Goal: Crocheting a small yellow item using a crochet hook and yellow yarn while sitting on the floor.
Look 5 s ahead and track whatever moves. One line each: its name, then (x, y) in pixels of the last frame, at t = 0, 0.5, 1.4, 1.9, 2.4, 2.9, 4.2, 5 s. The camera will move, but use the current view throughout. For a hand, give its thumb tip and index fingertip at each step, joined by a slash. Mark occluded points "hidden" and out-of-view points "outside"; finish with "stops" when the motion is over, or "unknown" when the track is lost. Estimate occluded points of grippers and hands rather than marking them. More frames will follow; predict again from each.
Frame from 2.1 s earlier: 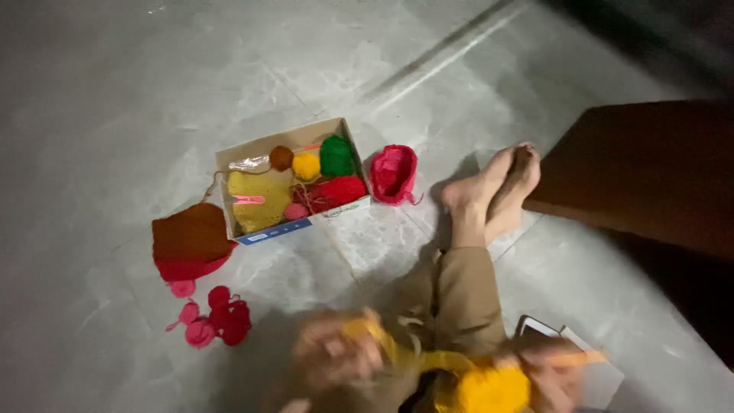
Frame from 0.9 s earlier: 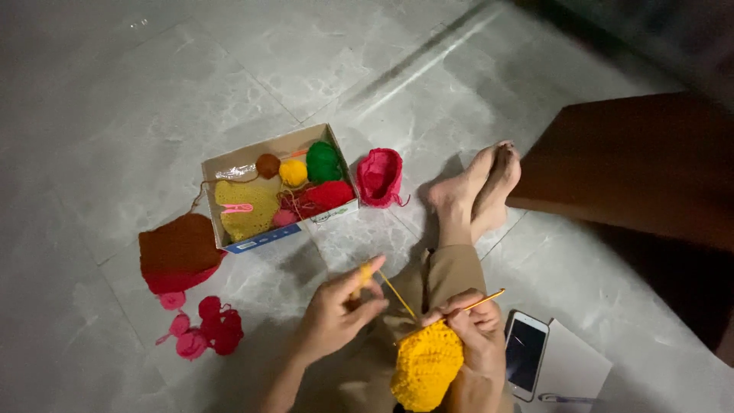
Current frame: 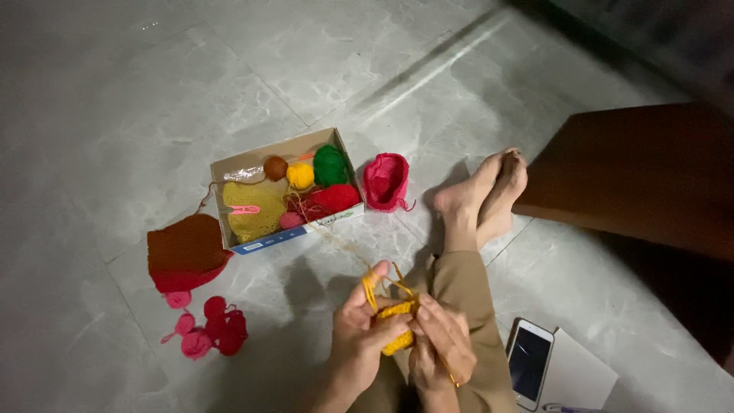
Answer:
yellow crocheted piece: (397, 327) (390, 337) (388, 330) (389, 334) (397, 342) (390, 336) (383, 342) (384, 331)
gold crochet hook: (427, 326) (462, 317) (447, 323) (430, 347) (448, 330) (441, 344) (423, 319) (418, 319)
yellow yarn strand: (370, 287) (367, 284) (361, 281) (361, 275) (366, 286) (342, 273) (342, 269) (340, 277)
left hand: (404, 329)/(388, 266) (386, 327)/(390, 278) (394, 315)/(380, 265) (382, 305)/(381, 267) (347, 298)/(350, 304) (393, 323)/(339, 245) (393, 318)/(345, 243) (392, 322)/(332, 250)
right hand: (419, 321)/(419, 314) (462, 316)/(456, 314) (428, 315)/(425, 313) (418, 332)/(426, 326) (446, 334)/(449, 333) (423, 334)/(424, 323) (412, 320)/(419, 310) (402, 318)/(410, 308)

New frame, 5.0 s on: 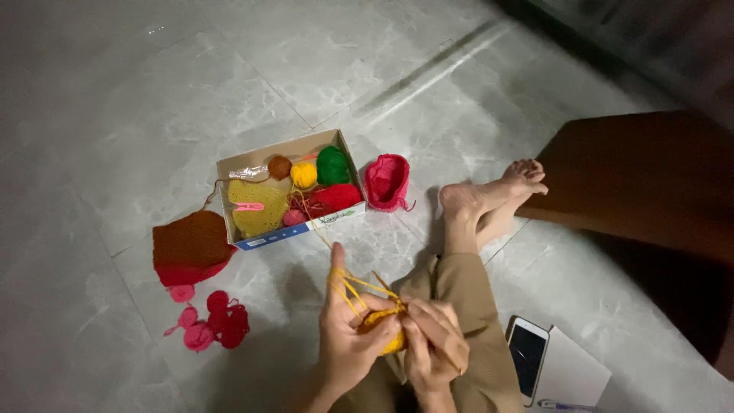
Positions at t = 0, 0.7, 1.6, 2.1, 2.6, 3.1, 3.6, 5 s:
gold crochet hook: (417, 320) (455, 320) (428, 315) (432, 310) (455, 312) (408, 316) (451, 324) (455, 323)
yellow yarn strand: (342, 279) (348, 274) (353, 279) (357, 281) (348, 278) (346, 277) stops
left hand: (392, 324)/(334, 252) (384, 327)/(359, 250) (391, 330)/(370, 260) (388, 323)/(382, 267) (376, 318)/(373, 267) (373, 313)/(364, 256) (371, 313)/(366, 270) (373, 321)/(366, 269)
right hand: (402, 320)/(410, 310) (454, 316)/(449, 313) (425, 316)/(421, 311) (439, 313)/(432, 306) (455, 310)/(449, 310) (390, 323)/(397, 313) (448, 322)/(448, 317) (452, 321)/(450, 317)

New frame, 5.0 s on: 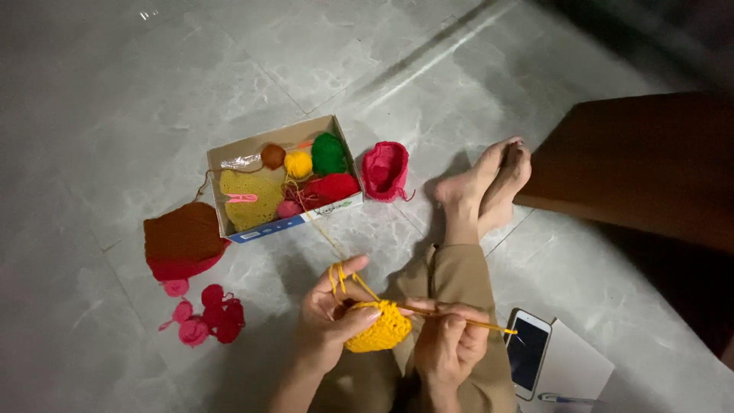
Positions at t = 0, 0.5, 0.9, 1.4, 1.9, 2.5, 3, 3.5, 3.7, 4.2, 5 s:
yellow crocheted piece: (377, 327) (379, 320) (376, 328) (384, 316) (393, 335) (378, 345) (389, 340) (444, 405) (486, 396) (659, 349) (515, 323)
gold crochet hook: (456, 318) (408, 316) (462, 319) (458, 312) (442, 320) (463, 309) (432, 299) (496, 330) (577, 324) outside (562, 285)
yellow yarn strand: (342, 275) (347, 283) (350, 277) (356, 280) (373, 282) (364, 283) (368, 295) (259, 351) (271, 320) (376, 173) (283, 203)
left hand: (372, 316)/(365, 262) (388, 318)/(356, 256) (373, 320)/(375, 261) (389, 317)/(376, 262) (396, 325)/(397, 260) (375, 322)/(384, 290) (399, 332)/(397, 266) (266, 317)/(276, 278) (243, 286)/(258, 265) (122, 69)/(127, 63) (161, 65)/(164, 36)
right hand: (454, 316)/(452, 312) (401, 323)/(403, 312) (459, 318)/(454, 311) (458, 311)/(453, 307) (442, 317)/(436, 313) (474, 309)/(465, 305) (434, 301)/(427, 293) (498, 330)/(495, 325) (575, 329)/(571, 323) (461, 261)/(471, 253) (376, 322)/(342, 295)

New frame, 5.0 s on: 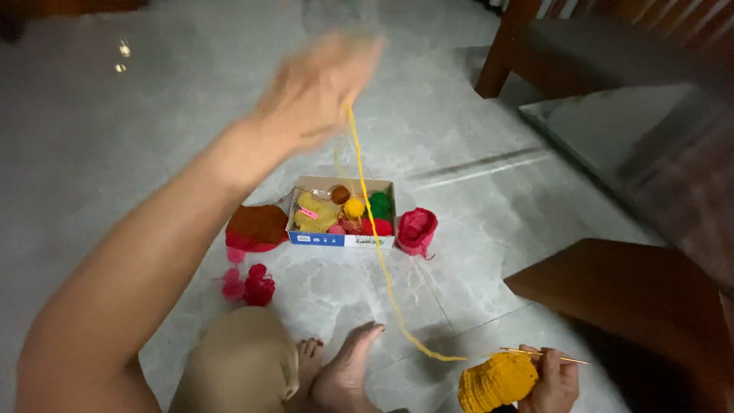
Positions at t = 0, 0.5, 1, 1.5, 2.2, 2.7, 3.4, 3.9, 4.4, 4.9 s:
yellow crocheted piece: (498, 382) (476, 359) (492, 395) (484, 398) (456, 390) (466, 407) (495, 393) (494, 371) (496, 371) (478, 368)
gold crochet hook: (544, 356) (536, 330) (550, 373) (554, 382) (519, 372) (525, 392) (563, 407) (532, 403) (539, 403) (547, 389)
yellow yarn strand: (367, 201) (448, 278) (448, 278) (448, 278) (444, 283) (506, 316) (535, 347) (542, 303) (531, 301) (541, 316)
left hand: (336, 108)/(341, 96) (473, 407)/(551, 361) unknown
right hand: (376, 349)/(355, 313) (533, 327)/(528, 325) (558, 369)/(549, 368) (569, 383)/(553, 375) (519, 370)/(517, 366) (531, 390)/(530, 387) (546, 395)/(552, 393) (524, 387)/(533, 378) (522, 379)/(532, 378) (553, 397)/(550, 380)

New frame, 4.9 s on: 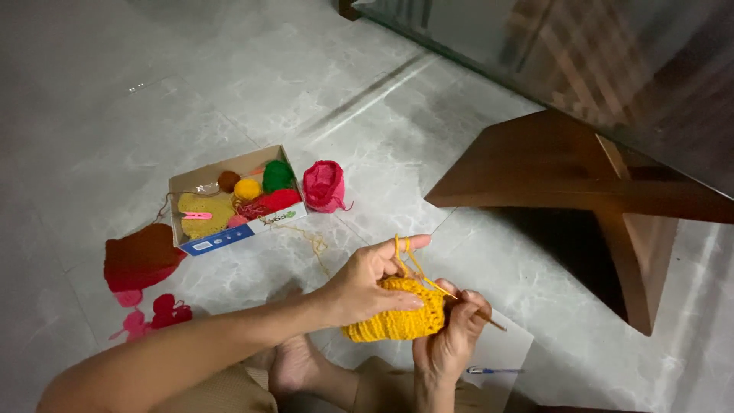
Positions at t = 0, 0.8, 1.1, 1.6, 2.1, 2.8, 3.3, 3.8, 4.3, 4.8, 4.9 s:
yellow crocheted piece: (396, 313) (398, 306) (389, 307) (402, 315) (417, 333) (420, 342) (413, 351) (410, 335) (410, 339) (415, 338) (415, 334)
gold crochet hook: (466, 306) (431, 330) (467, 336) (466, 339) (495, 319) (501, 322) (492, 327) (492, 321) (492, 324) (501, 330) (500, 332)
yellow yarn strand: (404, 248) (402, 248) (399, 249) (410, 257) (393, 253) (405, 242) (388, 248) (414, 274) (391, 219) (411, 246) (406, 237)
left hand: (412, 308)/(428, 240) (409, 299)/(419, 241) (405, 302)/(418, 261) (412, 311)/(432, 254) (393, 268)/(393, 273) (388, 239)/(397, 262) (387, 272)/(386, 236) (410, 248)/(429, 262) (388, 239)/(412, 209) (391, 249)/(415, 248) (410, 274)/(428, 219)
right hand: (471, 312)/(467, 298) (423, 306)/(427, 298) (463, 339)/(460, 322) (458, 331)/(454, 318) (504, 322)/(492, 312) (509, 326)/(493, 315) (502, 329)/(486, 319) (497, 322)/(484, 314) (498, 325)/(484, 316) (503, 331)/(493, 321) (502, 333)/(492, 321)

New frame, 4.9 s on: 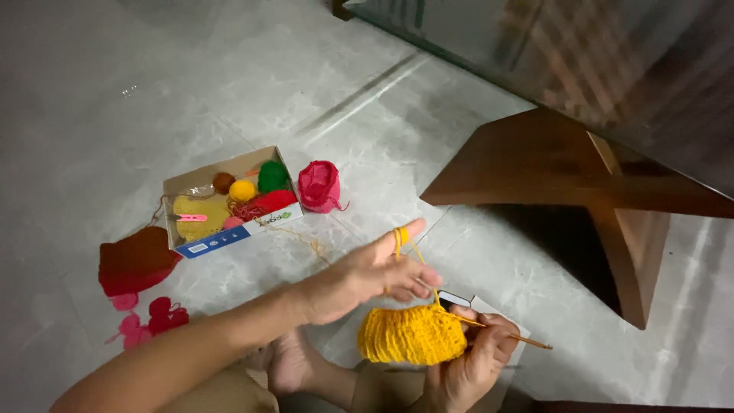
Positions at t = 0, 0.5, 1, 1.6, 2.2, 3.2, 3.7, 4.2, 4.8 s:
yellow crocheted piece: (412, 335) (410, 329) (401, 330) (407, 317) (417, 321) (412, 326) (410, 324) (394, 324) (413, 326)
gold crochet hook: (497, 332) (494, 341) (478, 322) (474, 348) (470, 366) (470, 337) (446, 320) (473, 323) (448, 323)
yellow yarn strand: (401, 239) (397, 234) (396, 237) (390, 236) (420, 270) (408, 243) (400, 241) (392, 236) (405, 248)
left hand: (406, 276)/(423, 221) (423, 311)/(409, 204) (405, 310)/(412, 218) (406, 287)/(416, 238) (410, 294)/(429, 272) (420, 309)/(431, 229) (424, 318)/(412, 225) (407, 308)/(413, 223) (425, 322)/(420, 231)
right hand: (499, 333)/(489, 321) (484, 337)/(476, 324) (488, 324)/(472, 314) (463, 342)/(463, 331) (453, 352)/(454, 336) (462, 341)/(461, 326) (443, 329)/(445, 314) (486, 326)/(475, 319) (446, 327)/(446, 314)

